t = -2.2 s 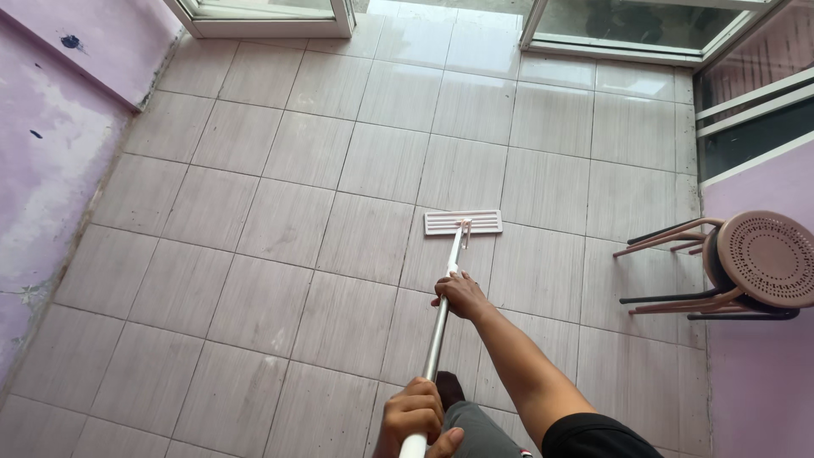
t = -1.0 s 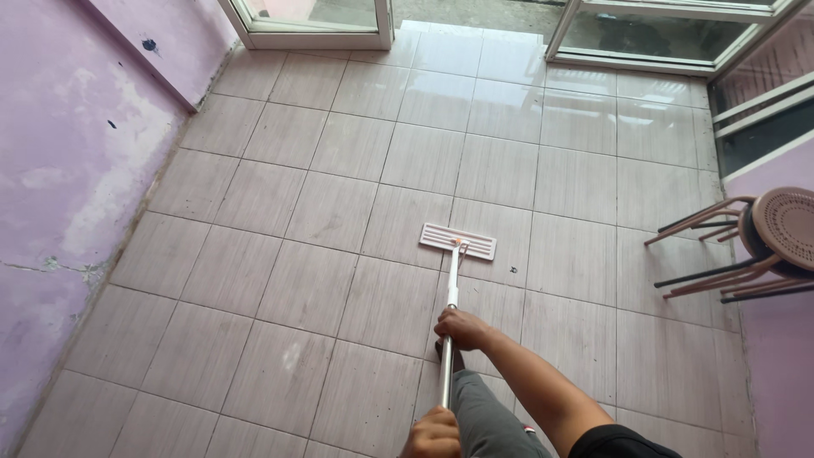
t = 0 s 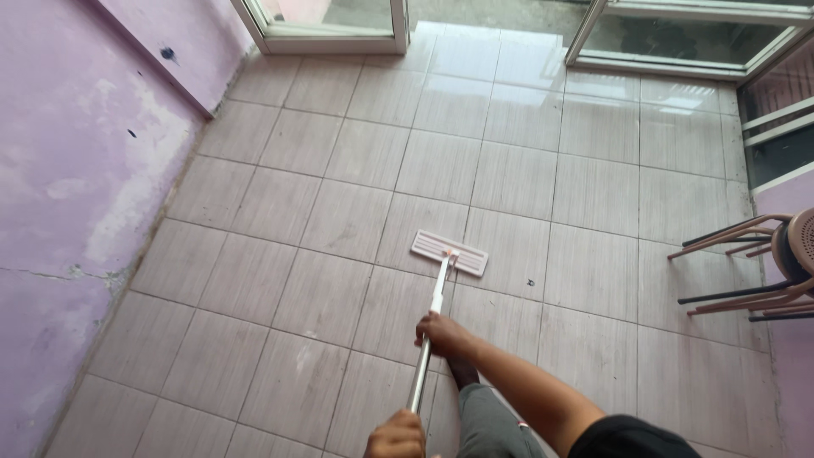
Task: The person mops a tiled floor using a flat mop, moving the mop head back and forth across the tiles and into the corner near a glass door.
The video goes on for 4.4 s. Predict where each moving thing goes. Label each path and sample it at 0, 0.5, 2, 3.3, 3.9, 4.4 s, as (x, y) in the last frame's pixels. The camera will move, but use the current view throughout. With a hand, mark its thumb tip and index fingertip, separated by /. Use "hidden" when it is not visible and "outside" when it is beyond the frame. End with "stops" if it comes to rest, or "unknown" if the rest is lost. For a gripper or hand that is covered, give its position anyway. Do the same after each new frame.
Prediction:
flat mop with silver and white handle: (436, 300) (413, 320) (425, 218) (355, 232) (332, 198) (319, 236)
left hand: (433, 454)/outside outside (430, 331)/(403, 346) (320, 357)/(297, 366) (304, 299)/(276, 310) (279, 347)/(251, 359)
right hand: (416, 344)/(422, 341) (401, 358)/(410, 358) (414, 265)/(424, 267) (353, 275)/(362, 277) (337, 245)/(344, 246) (322, 283)/(332, 282)

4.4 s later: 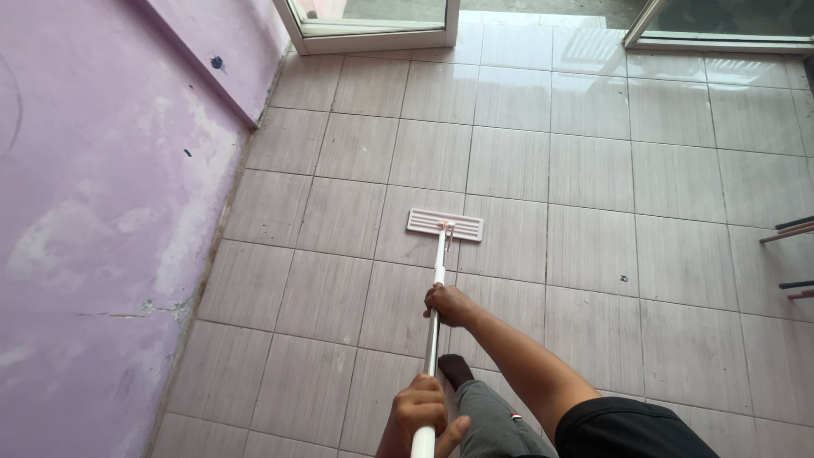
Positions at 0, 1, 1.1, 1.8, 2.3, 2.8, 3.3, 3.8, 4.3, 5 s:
flat mop with silver and white handle: (439, 272) (408, 257) (410, 232) (392, 249) (356, 314) (341, 276) (333, 211) (314, 257) (293, 299) (294, 214)
left hand: (464, 419)/(434, 435) (420, 431)/(391, 444) (427, 378)/(400, 390) (405, 386)/(377, 400) outside (312, 437)/(281, 454) (321, 313)/(297, 325) (292, 389)/(268, 404) outside (265, 320)/(241, 332)
right hand: (426, 315)/(436, 313) (405, 298)/(413, 298) (409, 272)/(416, 274) (390, 298)/(403, 296) (357, 353)/(365, 349) (346, 315)/(355, 314) (344, 253)/(354, 252) (324, 301)/(336, 298) (301, 340)/(314, 337) (310, 260)/(321, 258)

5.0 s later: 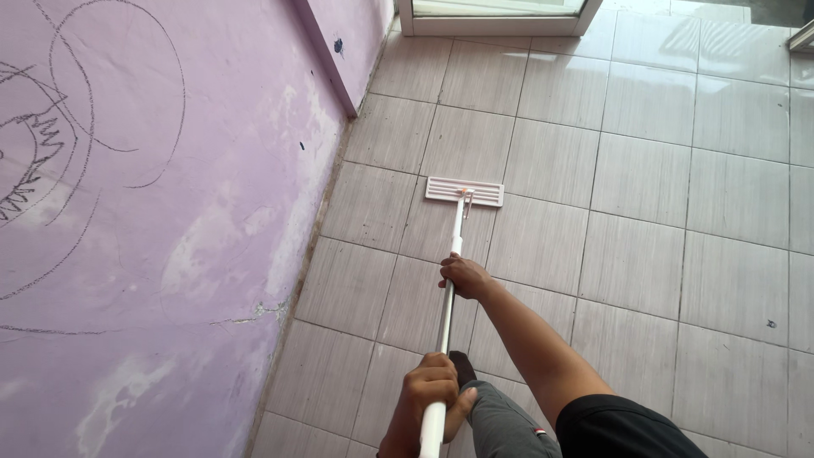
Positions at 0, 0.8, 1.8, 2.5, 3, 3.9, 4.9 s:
flat mop with silver and white handle: (457, 244) (406, 337) (372, 225) (337, 318) (339, 248) (313, 282) (328, 266)
left hand: (473, 398)/(448, 410) outside (350, 363)/(326, 373) outside (308, 409)/(284, 420) outside (307, 422)/(284, 433)
right hand: (442, 284)/(455, 285) (394, 370)/(408, 367) (373, 266)/(386, 267) (344, 354)/(347, 352) (346, 289)/(355, 288) (321, 323)/(329, 319) (336, 305)/(345, 302)

